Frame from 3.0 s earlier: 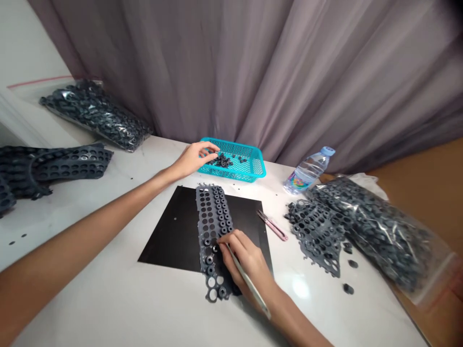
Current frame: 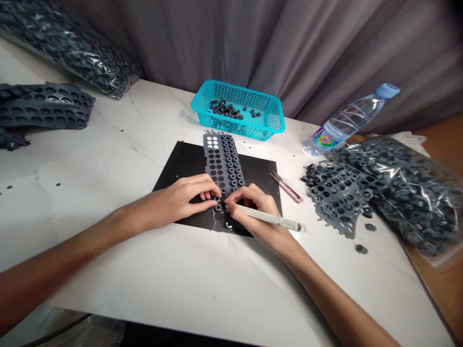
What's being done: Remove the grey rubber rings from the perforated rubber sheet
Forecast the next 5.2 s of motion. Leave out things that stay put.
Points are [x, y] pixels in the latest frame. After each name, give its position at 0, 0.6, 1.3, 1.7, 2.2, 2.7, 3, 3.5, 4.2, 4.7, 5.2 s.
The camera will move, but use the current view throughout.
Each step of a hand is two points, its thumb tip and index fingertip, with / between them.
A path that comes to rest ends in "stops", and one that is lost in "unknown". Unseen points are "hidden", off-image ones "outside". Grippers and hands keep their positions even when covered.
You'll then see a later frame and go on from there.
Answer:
white-handled craft knife: [266, 217] [265, 220] [262, 226] [268, 219] [267, 222] [264, 223] [265, 224] [261, 229] [270, 223] [266, 221] [264, 223]
left hand: [217, 201]/[218, 200] [218, 203]/[223, 201] [215, 200]/[218, 204] [219, 200]/[216, 202] [218, 200]/[217, 201] [217, 200]/[219, 202] [216, 200]/[220, 202] [210, 207]/[216, 214] [214, 205]/[216, 203] stops

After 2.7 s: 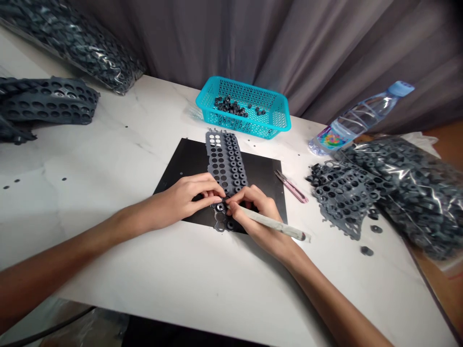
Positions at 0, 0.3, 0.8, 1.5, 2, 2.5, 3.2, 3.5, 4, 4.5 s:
white-handled craft knife: [269, 222] [270, 223] [265, 228] [275, 222] [271, 220] [268, 222] [286, 218] [296, 231] [258, 248] [263, 245]
grey rubber ring: hidden hidden hidden [222, 201] [221, 202] [222, 201] [217, 179] [223, 187] [230, 197] [232, 196]
left hand: [221, 198]/[223, 200] [220, 198]/[224, 200] [214, 204]/[219, 211] [218, 202]/[220, 201] [217, 202]/[220, 201] [221, 202]/[222, 203] [218, 176]/[218, 176] [223, 186]/[227, 185] [230, 194]/[238, 195] [232, 191]/[240, 200]
right hand: [233, 203]/[231, 211] [233, 204]/[231, 209] [230, 206]/[233, 213] [236, 205]/[235, 209] [231, 204]/[229, 210] [230, 206]/[229, 210] [245, 190]/[243, 197] [261, 187]/[249, 196] [237, 203]/[238, 189] [239, 200]/[236, 189]

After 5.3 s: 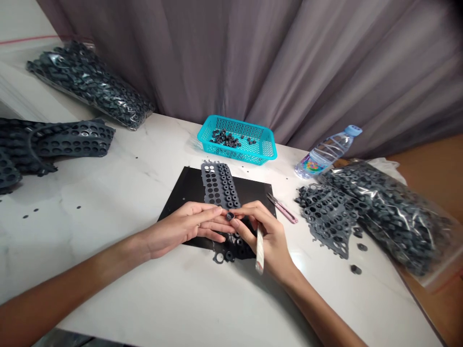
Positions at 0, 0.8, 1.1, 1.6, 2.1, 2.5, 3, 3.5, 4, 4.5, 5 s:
grey perforated rubber sheet: [222, 200] [222, 200] [222, 200] [222, 200] [222, 200] [225, 207] [224, 206] [224, 212] [225, 208] [212, 199] [201, 192]
white-handled craft knife: [260, 246] [253, 180] [265, 217] [239, 253] [247, 240] [317, 197] [249, 223] [241, 244] [256, 212] [276, 204] [270, 207]
left hand: [226, 208]/[235, 218] [189, 243]/[186, 231] [194, 238]/[187, 236] [231, 215]/[229, 222] [232, 214]/[238, 217] [219, 213]/[227, 202] [215, 211]/[217, 206] [225, 189]/[232, 168] [224, 196]/[210, 194] [214, 181]/[206, 186] [196, 185]/[191, 184]
right hand: [234, 219]/[230, 213] [256, 162]/[253, 164] [262, 196]/[257, 198] [224, 224]/[229, 223] [241, 215]/[241, 225] [324, 195]/[326, 209] [245, 215]/[252, 218] [251, 237]/[244, 231] [262, 203]/[260, 205] [276, 203]/[279, 205] [273, 214]/[273, 216]

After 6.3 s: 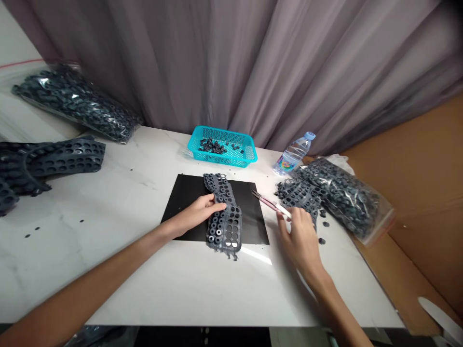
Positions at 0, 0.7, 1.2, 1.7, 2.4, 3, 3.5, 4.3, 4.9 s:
grey perforated rubber sheet: [224, 210] [221, 207] [223, 202] stops
white-handled craft knife: [281, 209] [235, 201] [235, 199] [272, 209] [261, 228] [260, 230] [260, 232] [260, 242] [265, 220]
grey rubber ring: hidden hidden hidden hidden [224, 229] [224, 229] [224, 229] [220, 215] [216, 206]
left hand: [229, 203]/[229, 207] [219, 199]/[218, 181] [215, 183]/[207, 169] [218, 192]/[216, 181] [221, 228]/[221, 229] [219, 228]/[220, 227] [218, 228]/[220, 227] [223, 228]/[222, 236] [218, 206]/[217, 206]
right hand: [280, 213]/[282, 214] [234, 205]/[235, 194] [236, 201]/[235, 191] [268, 192]/[243, 203] [234, 228]/[234, 230] [232, 228]/[229, 230] [232, 230]/[228, 232] [230, 231]/[233, 236] [238, 215]/[237, 216]

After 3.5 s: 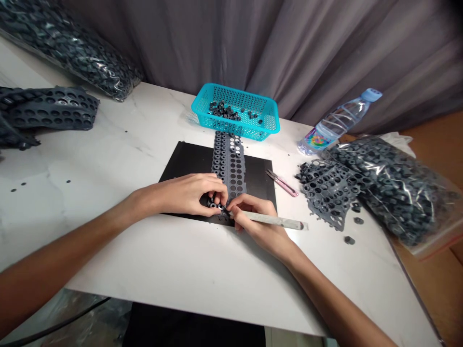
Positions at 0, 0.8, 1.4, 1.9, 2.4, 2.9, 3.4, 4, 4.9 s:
white-handled craft knife: [269, 220] [267, 232] [279, 208] [277, 216] [268, 221] [266, 222] [265, 222] [263, 224] [266, 221]
grey rubber ring: [224, 211] [220, 194] [216, 182] [208, 190] [201, 199] hidden hidden hidden hidden
left hand: [217, 209]/[220, 208] [222, 210]/[221, 218] [218, 183]/[217, 183] [214, 181]/[211, 187] [213, 214]/[212, 203] [212, 212]/[217, 207] [213, 213]/[216, 208] [212, 213]/[218, 214] [212, 213]/[219, 211]
right hand: [234, 213]/[229, 214] [231, 214]/[234, 220] [243, 197]/[242, 197] [237, 208]/[241, 209] [231, 214]/[230, 214] [230, 216]/[227, 216] [229, 216]/[227, 215] [229, 218]/[228, 218] [229, 215]/[231, 216]

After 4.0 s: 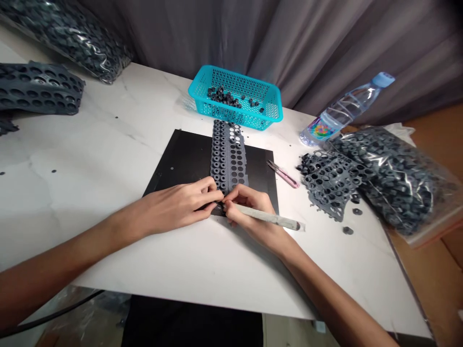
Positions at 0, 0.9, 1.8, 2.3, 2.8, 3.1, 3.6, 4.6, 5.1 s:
white-handled craft knife: [265, 216] [269, 213] [266, 217] [277, 207] [283, 201] [282, 203] [276, 203] [271, 205] [271, 206]
grey rubber ring: [215, 200] [216, 201] [210, 182] [206, 169] [201, 177] [203, 178] hidden hidden hidden
left hand: [213, 204]/[219, 206] [212, 205]/[219, 203] [213, 203]/[216, 206] [202, 160]/[204, 166] [205, 170]/[212, 178] [205, 169]/[219, 180] [240, 68]/[244, 59] [222, 195]/[228, 194] [223, 196]/[227, 194]
right hand: [230, 210]/[228, 209] [230, 207]/[231, 207] [230, 209]/[230, 209] [235, 195]/[238, 198] [246, 184]/[247, 187] [242, 184]/[245, 189] [241, 189]/[242, 190] [238, 198]/[236, 198] [238, 200]/[237, 198]

